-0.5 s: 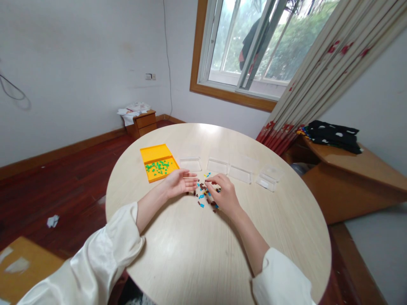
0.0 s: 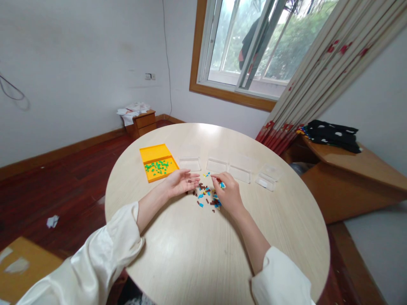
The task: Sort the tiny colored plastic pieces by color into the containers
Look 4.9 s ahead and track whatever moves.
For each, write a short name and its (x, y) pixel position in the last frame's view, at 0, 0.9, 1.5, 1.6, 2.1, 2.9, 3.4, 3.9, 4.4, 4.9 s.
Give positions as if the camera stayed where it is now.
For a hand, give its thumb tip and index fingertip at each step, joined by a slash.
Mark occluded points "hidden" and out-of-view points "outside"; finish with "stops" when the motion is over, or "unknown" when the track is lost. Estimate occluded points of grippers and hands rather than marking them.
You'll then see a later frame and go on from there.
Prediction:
tiny brown plastic piece: (189, 181) (183, 170) (186, 165) stops
tiny blue plastic piece: hidden hidden hidden (221, 177) (218, 177) (203, 175) (214, 161) hidden hidden hidden
left hand: (190, 172)/(198, 172) (185, 160)/(187, 158) (195, 173)/(195, 170) (195, 173)/(197, 171) (201, 178)/(205, 177) (201, 166)/(208, 168) (211, 149)/(219, 153) (214, 161)/(215, 159) (225, 169)/(231, 169) (211, 150)/(218, 154)
right hand: (214, 179)/(209, 179) (225, 182)/(222, 181) (224, 180)/(222, 181) (223, 177)/(221, 179) (219, 177)/(217, 179) (229, 179)/(227, 180) (228, 186)/(225, 186) (228, 188)/(225, 188) (237, 172)/(234, 168) (226, 185)/(222, 183)

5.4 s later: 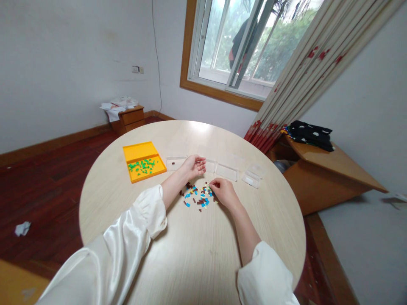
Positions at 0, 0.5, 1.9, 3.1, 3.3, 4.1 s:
left hand: (204, 161)/(203, 158) (205, 163)/(204, 160) (194, 152)/(201, 152) (164, 134)/(161, 134) (152, 134)/(149, 136) (207, 161)/(205, 160)
right hand: (212, 186)/(208, 188) (219, 174)/(216, 174) (213, 190)/(209, 191) (212, 190)/(210, 193) (213, 193)/(212, 194) (218, 177)/(215, 178)

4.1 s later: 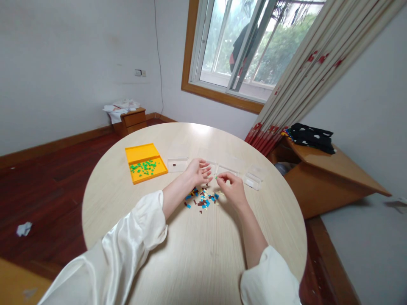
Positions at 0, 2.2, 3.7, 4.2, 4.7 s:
tiny brown plastic piece: hidden hidden (209, 179) (183, 157) hidden
left hand: (207, 164)/(206, 163) (179, 144)/(181, 145) (209, 166)/(212, 166) (181, 143)/(185, 143) (182, 145)/(181, 144)
right hand: (218, 180)/(216, 180) (215, 184)/(210, 184) (216, 175)/(211, 174) (206, 188)/(203, 189) (208, 189)/(205, 191)

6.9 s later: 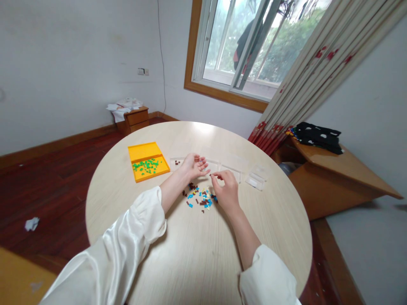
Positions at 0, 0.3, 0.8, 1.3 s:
right hand: (213, 176)/(211, 178) (220, 172)/(215, 169) (199, 187)/(198, 186) (208, 178)/(206, 180)

